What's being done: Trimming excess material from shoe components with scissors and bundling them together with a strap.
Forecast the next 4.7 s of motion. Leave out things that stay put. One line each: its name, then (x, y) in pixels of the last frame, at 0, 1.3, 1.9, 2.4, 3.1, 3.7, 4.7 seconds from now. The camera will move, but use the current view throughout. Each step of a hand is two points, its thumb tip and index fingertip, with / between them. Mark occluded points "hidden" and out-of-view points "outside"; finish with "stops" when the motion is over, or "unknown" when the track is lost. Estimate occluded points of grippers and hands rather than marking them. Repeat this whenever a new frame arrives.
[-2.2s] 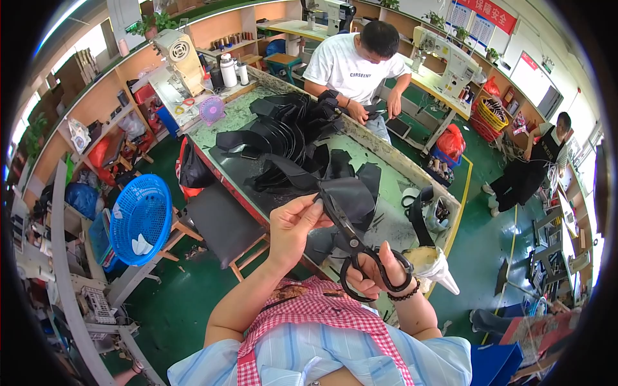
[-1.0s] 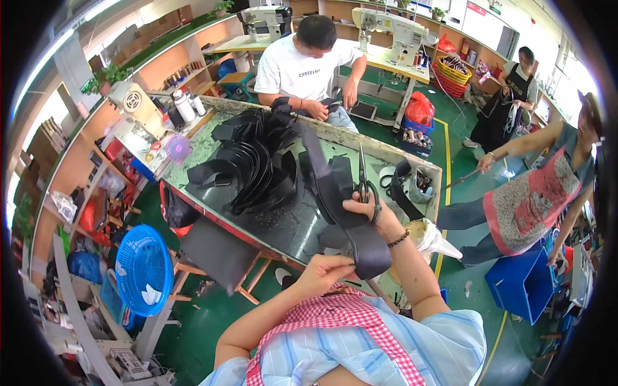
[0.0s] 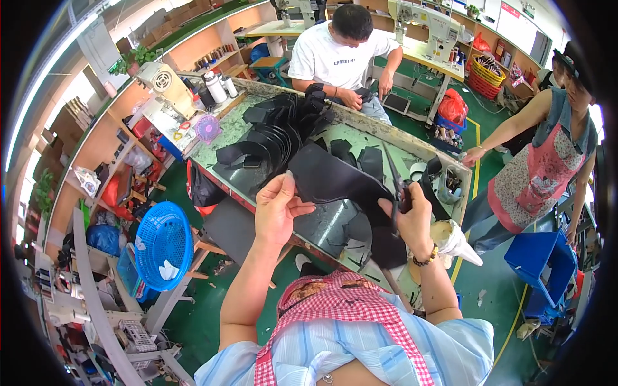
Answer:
large black scissors: (397, 189) (351, 234) (367, 216) (395, 236) (437, 212) (416, 193) (360, 237)
black curved shoe piece: (352, 188) (339, 187) (350, 191) (317, 160) hidden hidden hidden
black curved shoe piece: (372, 164) (372, 164) (372, 164) (370, 193) (405, 191) (321, 176) (316, 178)
left hand: (287, 178)/(300, 177) (305, 194)/(319, 188) (325, 193)/(334, 192) (285, 132)/(284, 132) (369, 232)/(379, 229) (330, 205)/(337, 190) (306, 194)/(312, 177)
right hand: (380, 205)/(403, 197) (378, 229)/(361, 269) (394, 209)/(379, 251) (384, 227)/(387, 241) (408, 220)/(422, 218) (405, 228)/(396, 221) (402, 229)/(364, 273)

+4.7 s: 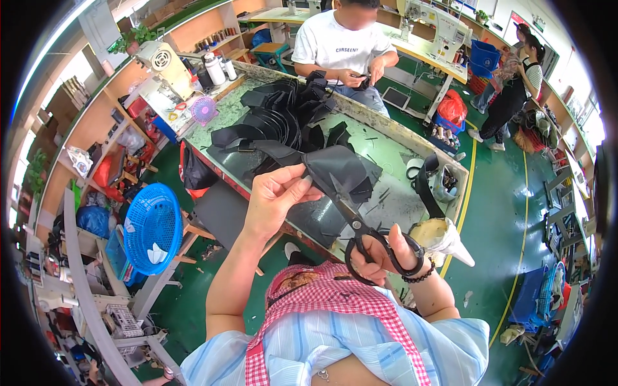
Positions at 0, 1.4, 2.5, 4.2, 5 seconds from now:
large black scissors: (359, 228) (407, 177) (347, 210) (371, 225) (438, 175)
black curved shoe piece: (317, 164) (368, 189) (337, 174) (360, 179) (336, 160)
black curved shoe piece: (424, 187) (424, 187) (424, 187) (424, 187) (431, 166)
left hand: (306, 180)/(313, 163) (304, 165)/(305, 149) (307, 172)/(318, 167) (322, 164)/(333, 170) (298, 121)/(302, 121)
right hand: (403, 223)/(361, 266) (383, 207)/(399, 195) (366, 212)/(350, 246) (412, 216)/(368, 262) (424, 175)/(434, 180)

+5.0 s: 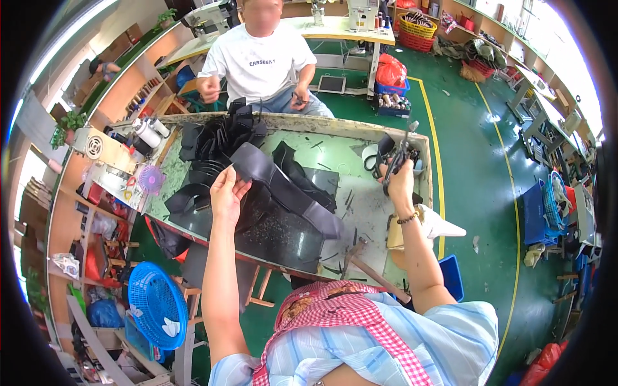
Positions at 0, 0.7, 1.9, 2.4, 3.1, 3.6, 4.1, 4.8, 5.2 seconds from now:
large black scissors: (397, 160) (405, 177) (351, 248) (309, 275) (313, 271) (327, 262) (352, 184) (357, 194) (305, 273)
black curved shoe piece: (385, 154) (379, 144) (232, 225) (237, 229) (242, 237) (247, 237) (318, 215) (264, 248) (272, 244)
left hand: (232, 170)/(238, 166) (272, 205)/(290, 204) (238, 245)/(240, 226) (236, 247)/(238, 225) (251, 259)/(252, 234) (257, 260)/(256, 236) (292, 272)/(284, 244) (219, 243)/(222, 227) (226, 248)/(231, 230)
right hand: (382, 166)/(395, 167) (391, 176)/(403, 175) (367, 260)/(343, 267) (334, 273)/(319, 313) (336, 268)/(337, 303) (352, 267)/(353, 291) (332, 226)/(345, 208) (351, 233)/(356, 224) (341, 257)/(327, 310)

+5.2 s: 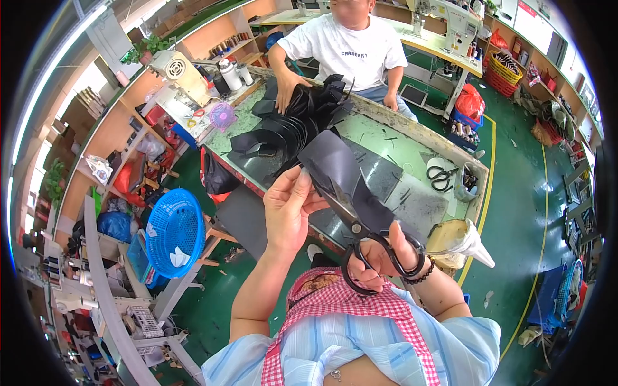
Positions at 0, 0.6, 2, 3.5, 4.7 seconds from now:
large black scissors: (358, 231) (362, 228) (427, 199) stops
left hand: (302, 176)/(311, 163) (316, 188)/(325, 178) (316, 174)/(324, 176) (284, 153)/(294, 161) (255, 152)/(269, 151)
right hand: (404, 219)/(366, 273) (398, 221)/(371, 267) (364, 223)/(374, 185) (306, 162)/(314, 147) (336, 140)/(363, 144)

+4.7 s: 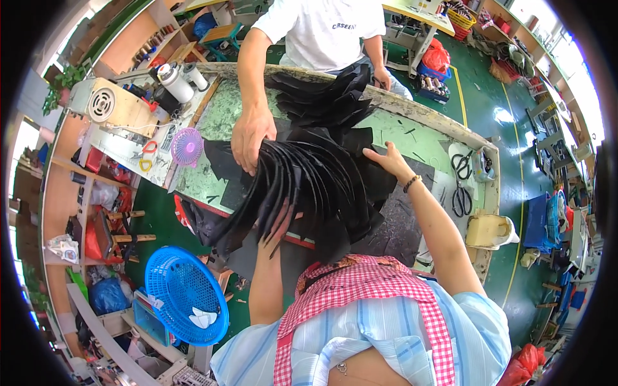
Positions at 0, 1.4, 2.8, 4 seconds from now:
stack of black shoe pieces: (323, 188) (375, 192) (425, 179) (431, 178)
left hand: (265, 194)/(280, 185) (358, 205)/(354, 192) (368, 215)/(375, 198) (368, 203)/(381, 198)
right hand: (365, 153)/(385, 146) (410, 202)/(402, 203) (393, 225)/(402, 200) (410, 214)/(418, 208)

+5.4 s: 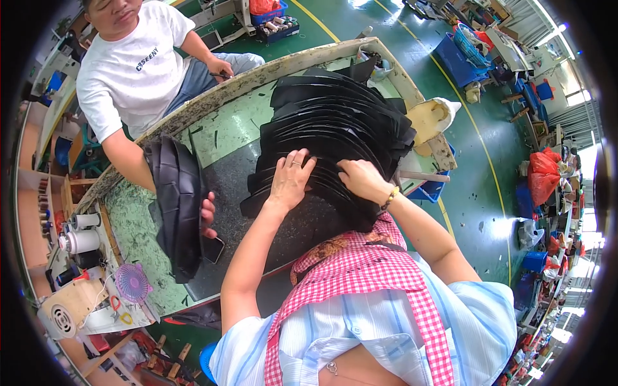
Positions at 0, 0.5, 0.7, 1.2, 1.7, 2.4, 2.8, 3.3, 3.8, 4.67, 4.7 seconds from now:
left hand: (308, 185)/(315, 159) (309, 181)/(316, 169) (310, 173)/(318, 164) (305, 190)/(318, 179) (310, 182)/(325, 166) (310, 177)/(325, 166) (310, 178)/(327, 166) (309, 178)/(324, 167) (310, 186)/(327, 168) (296, 208)/(305, 176) (295, 208)/(304, 176)
right hand: (344, 173)/(342, 164) (356, 159)/(356, 155) (357, 161)/(352, 151) (363, 161)/(364, 151) (368, 151)/(366, 138) (361, 144)/(359, 130) (357, 148)/(356, 132) (348, 166)/(348, 156) (357, 146)/(354, 133) (353, 133)/(360, 114) (351, 133)/(360, 114)

